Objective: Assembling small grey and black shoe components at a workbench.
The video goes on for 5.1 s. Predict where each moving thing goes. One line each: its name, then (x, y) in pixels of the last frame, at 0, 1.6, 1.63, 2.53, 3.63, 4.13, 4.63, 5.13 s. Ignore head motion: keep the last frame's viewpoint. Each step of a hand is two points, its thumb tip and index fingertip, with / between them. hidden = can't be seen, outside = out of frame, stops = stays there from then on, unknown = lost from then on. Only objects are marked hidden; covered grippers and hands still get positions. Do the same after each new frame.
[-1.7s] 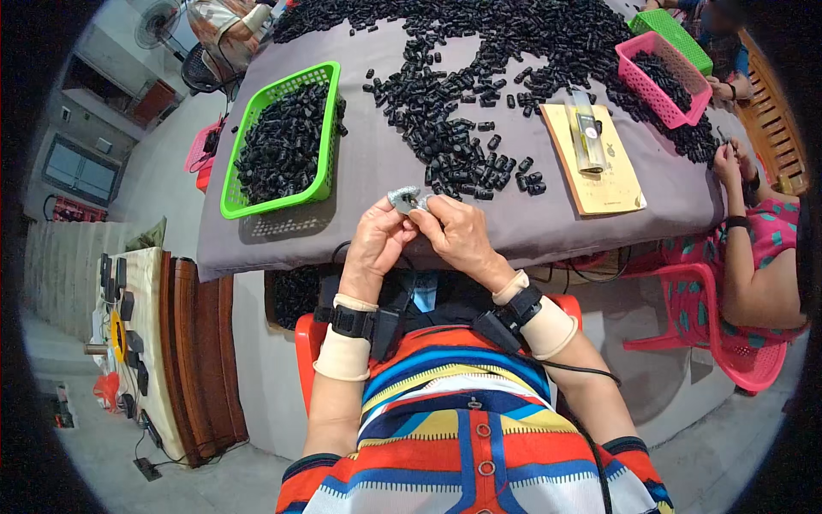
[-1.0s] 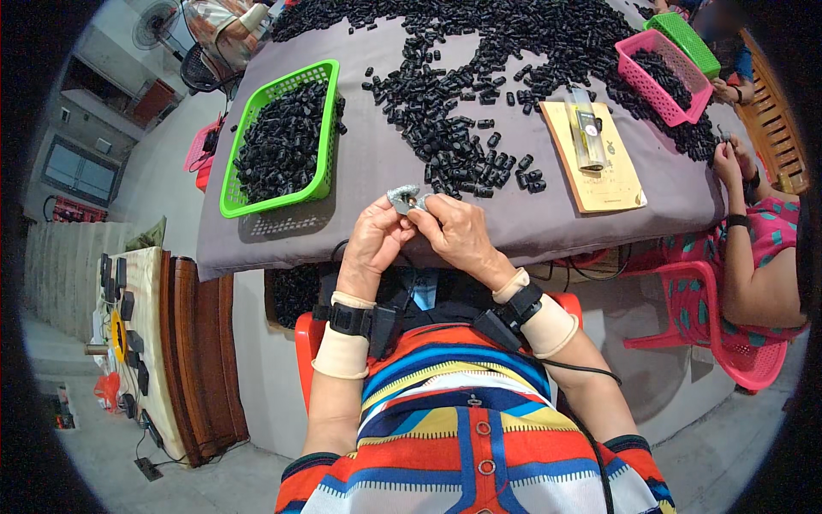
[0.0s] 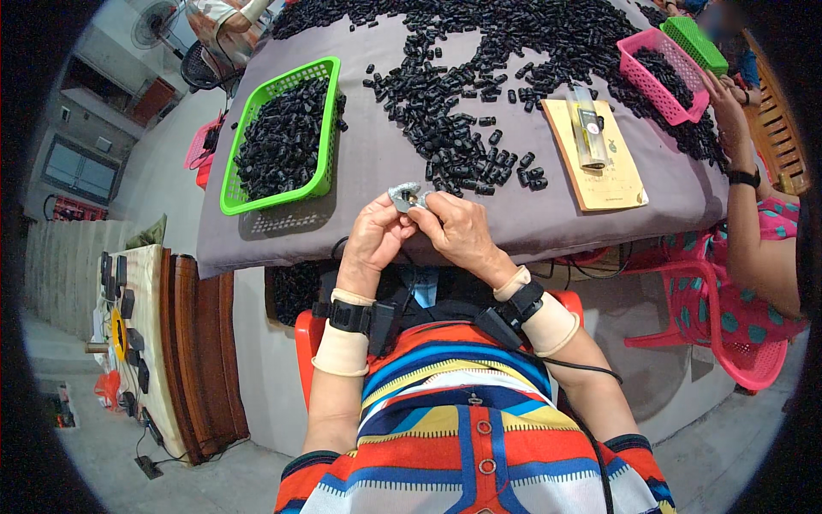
small metal trimming blade: (403, 206) (418, 200) (418, 198) (449, 180) (414, 198) (410, 201) (426, 186) (425, 186)
small black plastic component: hidden hidden hidden (443, 190) (410, 190) stops
left hand: (401, 201)/(409, 189) (404, 199)/(411, 190) (406, 199)/(414, 191) (439, 181)/(432, 177) (407, 194)/(413, 177) stops
right hand: (416, 212)/(431, 215) (420, 206)/(433, 211) (424, 205)/(436, 211) (474, 165)/(465, 191) (426, 204)/(439, 208) (424, 209)/(436, 213) (434, 193)/(447, 205) (433, 195)/(449, 206)

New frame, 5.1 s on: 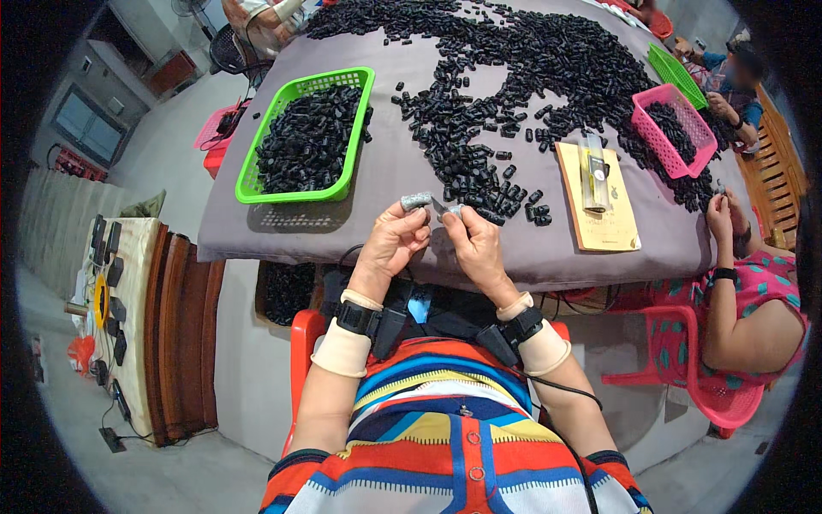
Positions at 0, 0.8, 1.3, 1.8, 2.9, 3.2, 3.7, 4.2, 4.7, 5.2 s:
small metal trimming blade: (439, 208) (425, 220) (423, 219) (422, 219) (420, 218) (420, 219) (422, 215) (445, 209) (465, 208) (461, 205)
left hand: (418, 212)/(423, 201) (420, 213)/(428, 201) (420, 214)/(428, 203) (418, 213)/(427, 205) (422, 215)/(428, 206) (420, 216)/(427, 205) (422, 215)/(430, 206) (422, 211)/(427, 201) (389, 166)/(390, 152) (449, 194)/(439, 186)
right hand: (446, 218)/(458, 230) (435, 230)/(448, 233) (434, 229)/(445, 232) (433, 228)/(444, 232) (430, 226)/(443, 232) (431, 227)/(443, 232) (430, 224)/(443, 229) (452, 217)/(461, 228) (477, 200)/(472, 225) (476, 199)/(471, 222)

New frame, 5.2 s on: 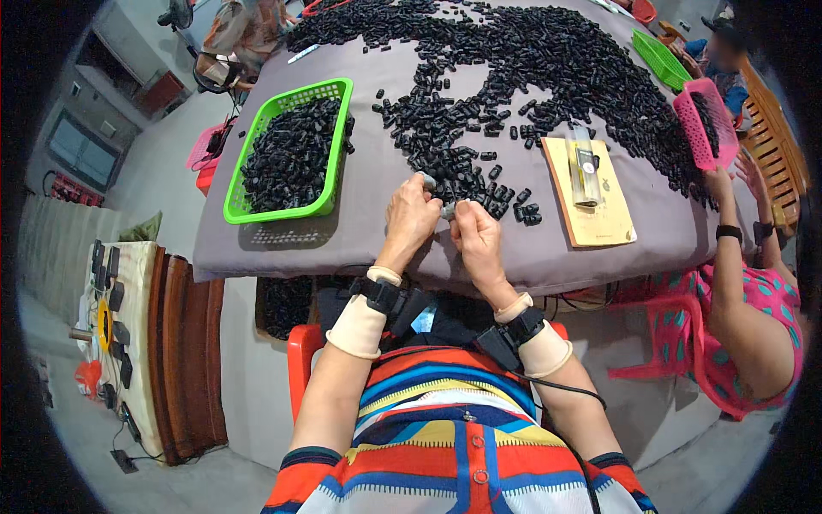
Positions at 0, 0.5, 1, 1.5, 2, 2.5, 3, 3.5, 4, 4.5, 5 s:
small metal trimming blade: (446, 211) (436, 216) (428, 210) (411, 228) (408, 229) (406, 229) (403, 229) (405, 224) (406, 230) (404, 224) (423, 219)
small black plastic component: hidden (421, 221) (409, 218) (407, 218) (408, 219) (406, 220) (407, 220) (411, 218) (408, 221) (409, 218) (398, 210)
left hand: (435, 199)/(425, 192) (420, 222)/(421, 210) (403, 219)/(407, 203) (402, 223)/(408, 206) (400, 226)/(410, 210) (400, 223)/(409, 212) (402, 224)/(410, 214) (405, 227)/(412, 217) (404, 228)/(412, 216) (403, 225)/(412, 215) (396, 212)/(398, 197)
right hand: (460, 204)/(457, 227) (444, 215)/(448, 232) (438, 220)/(447, 234) (422, 237)/(436, 240) (421, 235)/(436, 241) unknown

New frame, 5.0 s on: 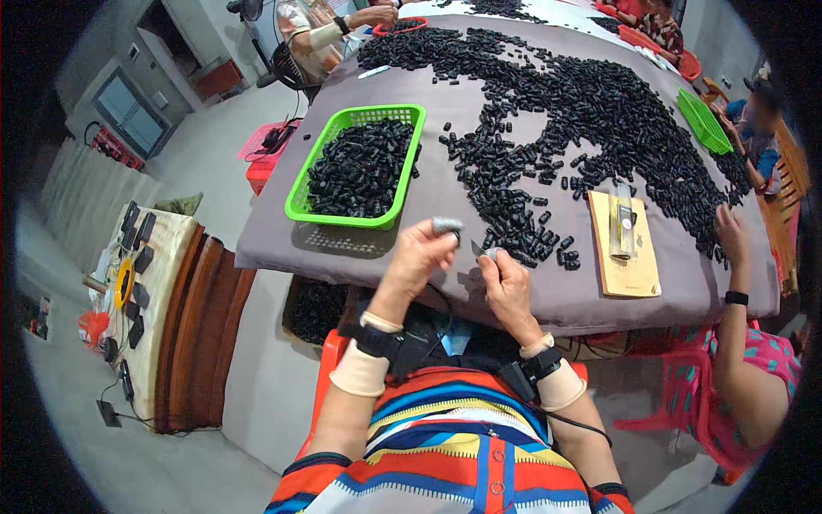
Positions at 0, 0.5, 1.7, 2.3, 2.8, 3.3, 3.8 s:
left hand: (454, 238)/(457, 226) (398, 181)/(401, 172) (474, 248)/(479, 240) (463, 248)/(471, 236) (462, 255)/(471, 239) stops
right hand: (483, 259)/(492, 269) (485, 259)/(495, 270) (497, 248)/(504, 262) (481, 265)/(493, 271) (478, 265)/(491, 271) stops

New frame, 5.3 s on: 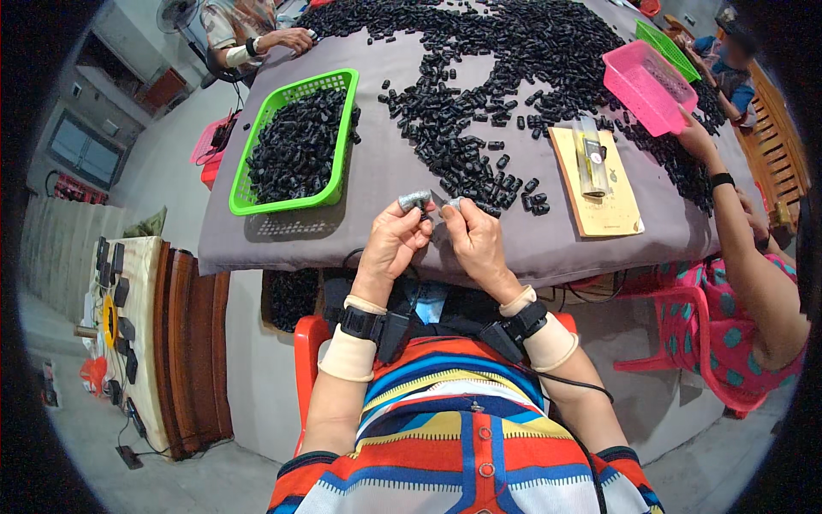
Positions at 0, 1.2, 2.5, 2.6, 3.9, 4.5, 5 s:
small metal trimming blade: (438, 200) (433, 210) (456, 194) (455, 193) (423, 215) stops
left hand: (417, 206)/(424, 196) (410, 209)/(415, 196) (429, 192)/(431, 189) (429, 193)/(432, 192) (418, 210)/(425, 194) stops
right hand: (446, 209)/(458, 221) (441, 219)/(455, 228) (463, 200)/(465, 217) (462, 200)/(464, 218) (437, 222)/(452, 227) (432, 227)/(446, 229) (432, 226)/(446, 230)

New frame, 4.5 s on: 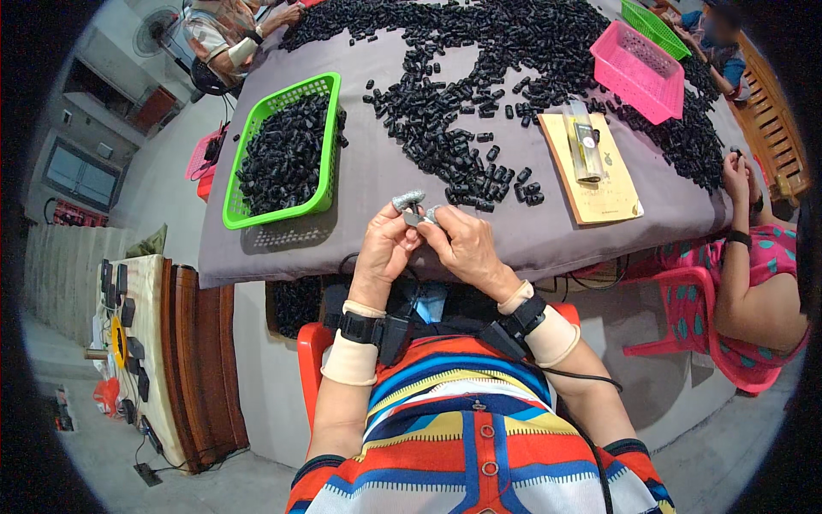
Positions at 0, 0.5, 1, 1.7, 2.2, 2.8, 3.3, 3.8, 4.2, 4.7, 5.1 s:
small metal trimming blade: (412, 218) (411, 218) (409, 216) hidden hidden (409, 215) (410, 216) (419, 210) (426, 203) (428, 200) (414, 221)

